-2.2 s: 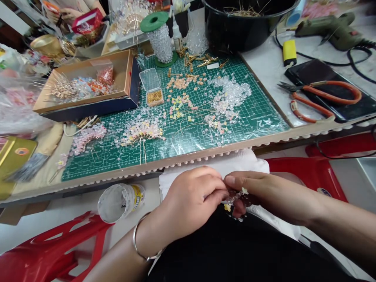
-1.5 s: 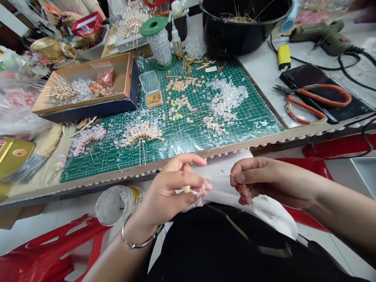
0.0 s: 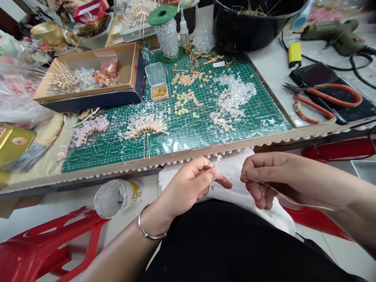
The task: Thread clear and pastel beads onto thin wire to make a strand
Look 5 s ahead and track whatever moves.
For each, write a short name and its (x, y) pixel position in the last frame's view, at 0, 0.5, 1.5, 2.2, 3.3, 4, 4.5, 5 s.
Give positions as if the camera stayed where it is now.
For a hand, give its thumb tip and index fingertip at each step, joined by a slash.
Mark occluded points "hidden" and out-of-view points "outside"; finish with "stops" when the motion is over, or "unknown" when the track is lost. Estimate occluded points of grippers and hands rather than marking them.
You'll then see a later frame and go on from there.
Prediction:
beaded wire strand: (216, 167) (213, 155) (225, 169) (225, 171) (229, 175) (228, 173) (226, 174) (171, 150)
left hand: (218, 172)/(211, 177) (223, 159)/(221, 166) (229, 179)/(225, 182) (230, 178)/(227, 179) (224, 182)/(225, 183) (227, 186)/(224, 184) (226, 181)/(227, 184) (193, 158)/(195, 159)

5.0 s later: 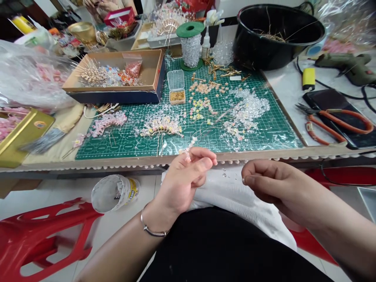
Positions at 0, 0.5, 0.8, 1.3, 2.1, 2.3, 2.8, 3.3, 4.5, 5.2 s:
beaded wire strand: (189, 150) (200, 164) (229, 185) (235, 185) (234, 185) (234, 188) (237, 191) (221, 174) (238, 206) (232, 215)
left hand: (213, 160)/(213, 161) (215, 166)/(215, 167) (232, 183)/(235, 183) (232, 184)/(234, 187) (230, 186)/(235, 186) (228, 189)/(233, 189) (226, 190)/(232, 191) (227, 182)/(226, 178) (240, 193)/(239, 187) (237, 189)/(235, 188)
right hand: (238, 181)/(248, 185) (242, 174)/(248, 181) (236, 176)/(242, 186) (234, 178)/(239, 188) (234, 187)/(241, 193) (233, 183)/(240, 193) (237, 189)/(241, 197) (242, 174)/(250, 185) (240, 189)/(252, 200) (243, 186)/(250, 199)

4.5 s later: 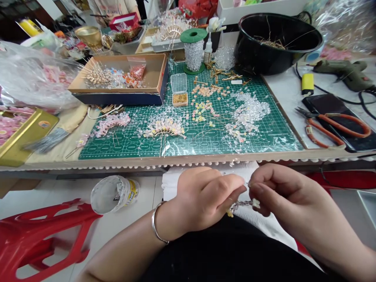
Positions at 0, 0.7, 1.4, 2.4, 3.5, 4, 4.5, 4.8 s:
beaded wire strand: (241, 205) (235, 214) (233, 212) (214, 192) (235, 190) (236, 184) (233, 188) (235, 193)
left hand: (243, 193)/(242, 186) (240, 188)/(238, 188) (243, 189)/(243, 193) (228, 193)/(226, 184) (240, 190)/(237, 194) (237, 182)/(234, 184) (239, 193)/(232, 190) (249, 197)/(230, 193)
right hand: (243, 189)/(255, 200) (245, 186)/(252, 199) (248, 188)/(253, 199) (260, 176)/(263, 185) unknown

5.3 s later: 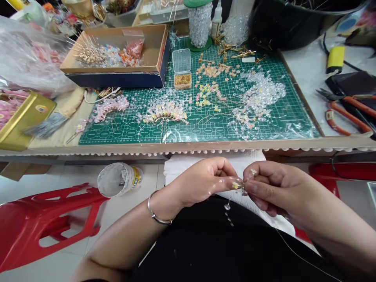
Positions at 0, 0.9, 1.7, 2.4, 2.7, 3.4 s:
beaded wire strand: (242, 185) (243, 184) (243, 185) (261, 165) (260, 165) (266, 163)
left hand: (254, 190)/(235, 184) (240, 186)/(237, 192) (237, 179)/(242, 187) (257, 180)/(251, 181) (248, 182)/(251, 181) (253, 176)/(255, 170)
right hand: (238, 181)/(248, 190) (239, 190)/(256, 198) (238, 193)/(254, 202) (255, 167)/(258, 184) (257, 171)/(265, 189) (268, 167)/(271, 185)

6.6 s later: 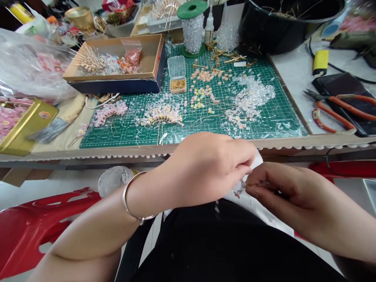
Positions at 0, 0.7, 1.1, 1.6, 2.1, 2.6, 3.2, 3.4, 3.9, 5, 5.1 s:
beaded wire strand: (242, 186) (247, 178) (250, 152) (241, 170) (242, 177) (243, 184) (243, 183) (243, 155) (244, 157) (247, 167) (243, 167)
left hand: (244, 165)/(242, 176) (235, 186)/(238, 188) (253, 195)/(249, 199) (225, 167)/(240, 167) (240, 180)/(256, 180) (234, 171)/(234, 173) (245, 197)/(246, 184) (264, 178)/(242, 171) (248, 163)/(239, 169) (238, 169)/(237, 173) (239, 171)/(235, 173)
right hand: (247, 187)/(253, 199) (254, 177)/(255, 180) (258, 157)/(260, 157) (248, 176)/(248, 179) (241, 178)/(245, 183) (250, 188)/(249, 192) (242, 186)/(247, 190) (249, 152)/(248, 163) (249, 158)/(243, 149) unknown

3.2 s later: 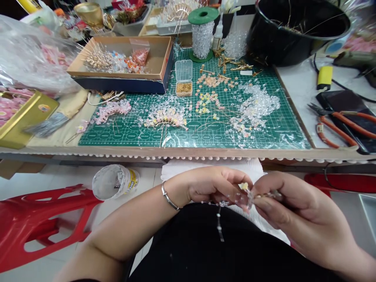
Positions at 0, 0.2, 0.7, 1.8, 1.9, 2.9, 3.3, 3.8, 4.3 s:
beaded wire strand: (248, 194) (249, 166) (250, 168) (254, 179) (250, 179) (254, 183) (251, 179) (248, 190) (251, 187)
left hand: (251, 210)/(250, 195) (271, 192)/(247, 181) (255, 174)/(244, 179) (244, 180)/(242, 183) (246, 182)/(240, 183) (238, 185)/(237, 192) (220, 177)/(226, 173) (238, 188)/(236, 195) (241, 186)/(234, 189)
right hand: (248, 198)/(252, 202) (256, 164)/(254, 174) (254, 169)/(248, 159) unknown

